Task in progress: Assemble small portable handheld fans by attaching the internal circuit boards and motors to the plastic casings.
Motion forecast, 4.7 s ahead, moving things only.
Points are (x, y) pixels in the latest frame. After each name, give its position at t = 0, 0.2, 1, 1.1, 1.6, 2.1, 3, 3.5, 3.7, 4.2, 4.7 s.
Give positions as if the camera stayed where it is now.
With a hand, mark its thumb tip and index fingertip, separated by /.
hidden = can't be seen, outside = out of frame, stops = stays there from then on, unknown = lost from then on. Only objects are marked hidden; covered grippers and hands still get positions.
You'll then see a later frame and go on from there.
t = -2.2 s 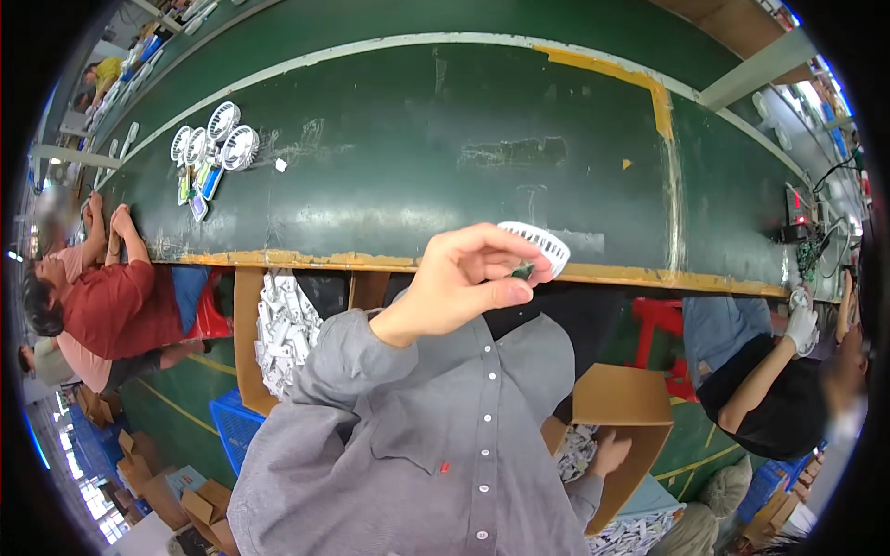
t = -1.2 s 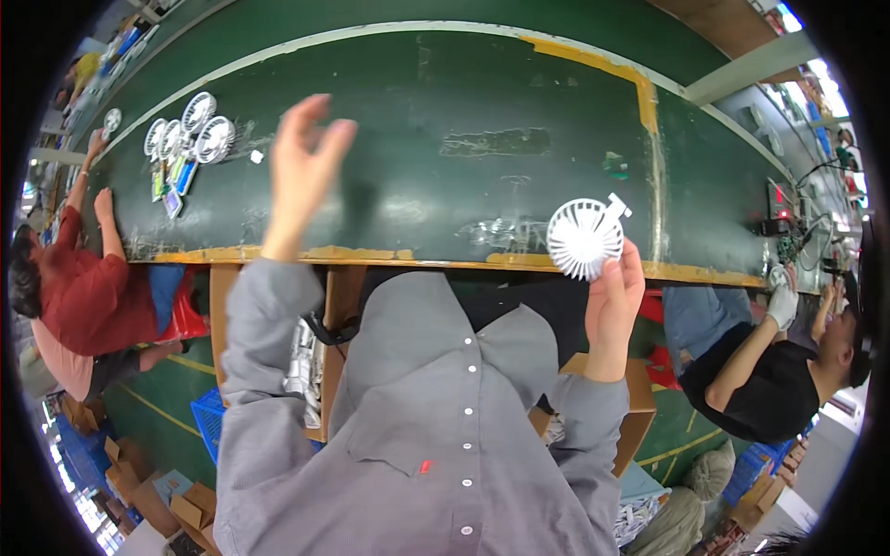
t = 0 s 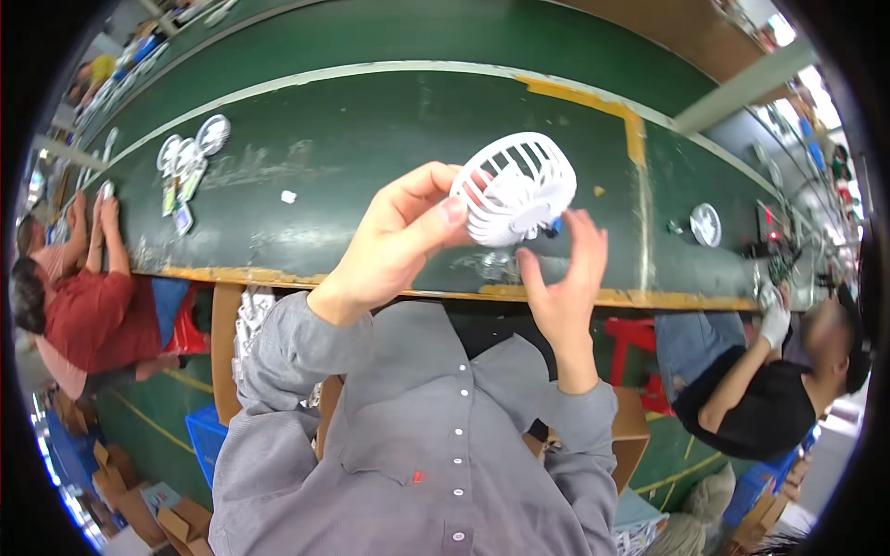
white fan head with circuit board: (515, 188) (602, 227) (425, 387) (415, 395) (381, 421) (357, 438) (433, 375) (454, 322) (468, 326) (400, 315) (371, 301)
blue battery: (553, 225) (571, 301) (564, 405) (557, 417) hidden hidden (612, 325) hidden hidden hidden hidden
white handle casing: hidden hidden (549, 226) (549, 226) (549, 226) (549, 226) (597, 304) hidden hidden hidden hidden
left hand: (454, 200)/(478, 187) (497, 210)/(520, 209) (560, 340)/(564, 318) (555, 354)/(549, 345) (500, 424)/(485, 418) (460, 453)/(450, 452) (451, 341)/(442, 353) (439, 277)/(433, 295) (444, 278)/(436, 293) (372, 267)/(372, 282) (352, 270)/(352, 282)
right hand: (530, 256)/(572, 214) (571, 277)/(566, 273) (572, 342)/(574, 354) (560, 355)/(565, 363) (509, 423)/(512, 420) (493, 462)/(493, 456) (609, 293)/(605, 274) (580, 441)/(598, 433) (473, 380)/(482, 349) (498, 370)/(502, 350) (506, 356)/(481, 321)

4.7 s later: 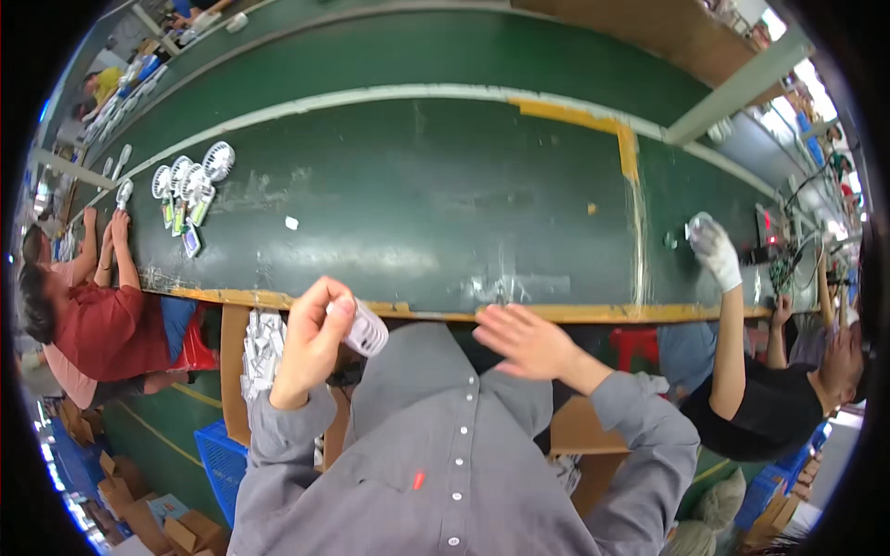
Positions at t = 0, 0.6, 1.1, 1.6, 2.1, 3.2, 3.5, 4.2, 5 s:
white fan head with circuit board: (364, 329) (353, 298) (622, 370) (650, 325) (662, 273) (657, 250) (675, 244) (726, 243) (726, 243)
white fan head with circuit board: (218, 160) (218, 160) (218, 160) (218, 160) (218, 160) (250, 181) (263, 195) (393, 165) (466, 258)
white handle casing with green battery: (202, 206) (202, 206) (202, 206) (202, 206) (202, 206) (202, 206) (228, 210) (395, 244) (570, 335)
white fan head with circuit board: (195, 183) (195, 183) (195, 183) (195, 183) hidden hidden (224, 206) (273, 190) (273, 190)
white handle casing with purple battery: (191, 242) (191, 242) (191, 242) (191, 242) hidden hidden (198, 245) (231, 220) (231, 220)
left hand: (349, 299)/(350, 310) (389, 288)/(393, 299) (525, 349)/(559, 298) (545, 131)/(544, 94) (453, 263)/(496, 236) (250, 193)/(223, 170) (265, 221)/(237, 199) (405, 211)/(376, 160) (484, 290)/(485, 254)
right hand: (503, 374)/(477, 341) (458, 321)/(460, 233) (615, 386)/(625, 370) (641, 352)/(645, 334) (652, 307)/(670, 282) (628, 284)/(681, 265) (661, 264)/(697, 250) (537, 300)/(554, 264) (579, 346)/(560, 317)

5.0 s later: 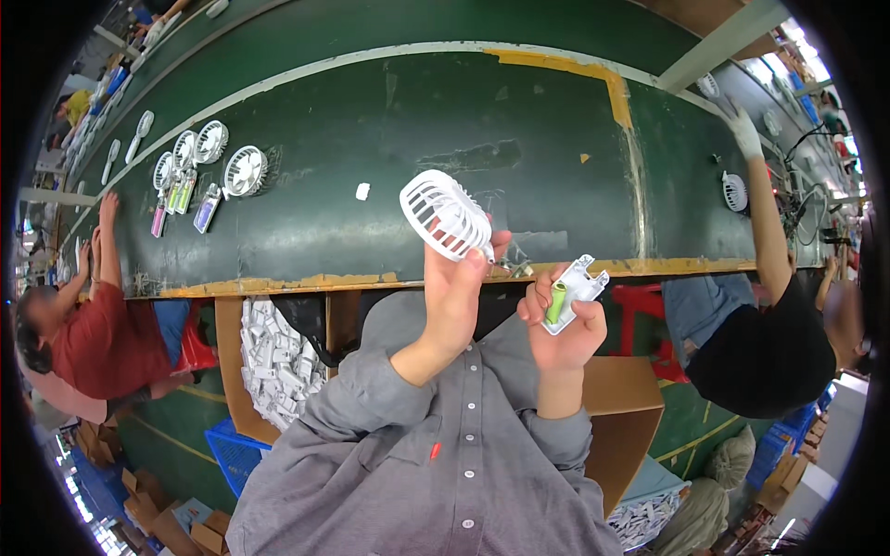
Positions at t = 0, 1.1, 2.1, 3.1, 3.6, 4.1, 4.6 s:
white fan head with circuit board: (445, 214) (517, 304) hidden (444, 340) (552, 278) (687, 200) (698, 197)
white handle casing with green battery: (572, 295) (508, 375) (508, 392) hidden hidden hidden hidden
white fan head with circuit board: (245, 171) (245, 171) (245, 171) (245, 171) (245, 171) (280, 165) (453, 167)
white handle casing with purple battery: (207, 210) (207, 210) (207, 210) (207, 210) (207, 210) (221, 197) (418, 222)
left hand: (471, 249)/(470, 211) (508, 343)/(538, 333) (497, 373)/(496, 369) (415, 254)/(418, 238) (362, 174)/(313, 135) (298, 193)/(263, 176) (400, 198)/(400, 163)
right hand: (582, 306)/(559, 275) (530, 355)/(518, 344) (519, 369)/(510, 363) (580, 395)/(601, 376) (596, 295)/(579, 279) (678, 217)/(685, 206) (508, 275)/(530, 232)

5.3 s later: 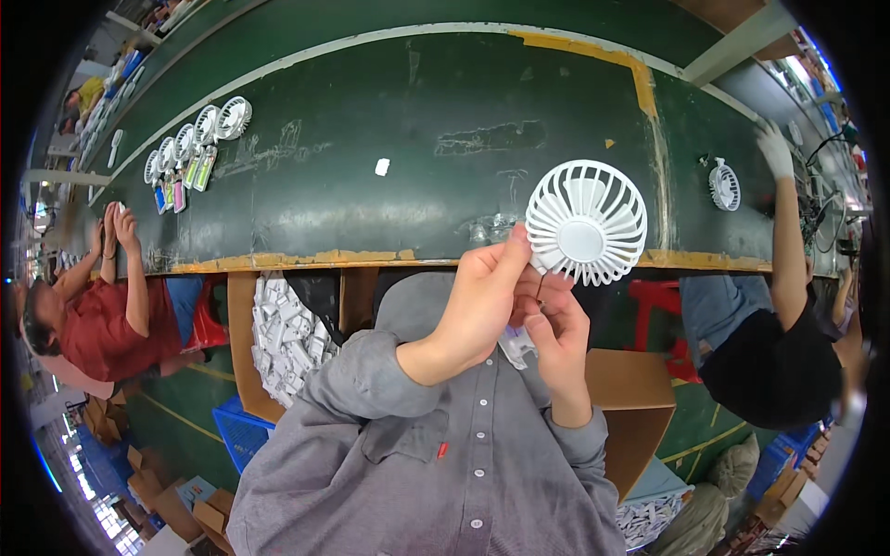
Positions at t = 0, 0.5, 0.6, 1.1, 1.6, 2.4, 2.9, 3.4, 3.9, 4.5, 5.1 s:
white fan head with circuit board: (585, 222) (567, 212) (554, 202) hidden hidden (456, 354) (372, 258) (525, 299) (626, 190) (666, 149) (666, 149)
white handle casing with purple battery: (516, 346) (519, 350) (521, 355) (543, 371) (530, 399) (543, 428) hidden hidden hidden hidden hidden
left hand: (515, 228)/(550, 267) (509, 225)/(546, 261) (503, 222)/(539, 255) (529, 332)/(565, 321) (535, 368)/(546, 355) (532, 385)/(532, 375) (426, 243)/(435, 230) (466, 202)/(475, 137) (190, 186)/(168, 200) (194, 175)/(161, 186) (247, 165)/(200, 162)
right hand: (528, 316)/(531, 284) (537, 334)/(527, 320) (546, 340)/(536, 329) (548, 334)/(542, 323) (553, 367)/(544, 370) (556, 400)/(564, 413) (599, 422)/(615, 414) (550, 322)/(557, 283) (642, 210)/(651, 195) (618, 182)/(637, 154) (504, 223)/(517, 184)

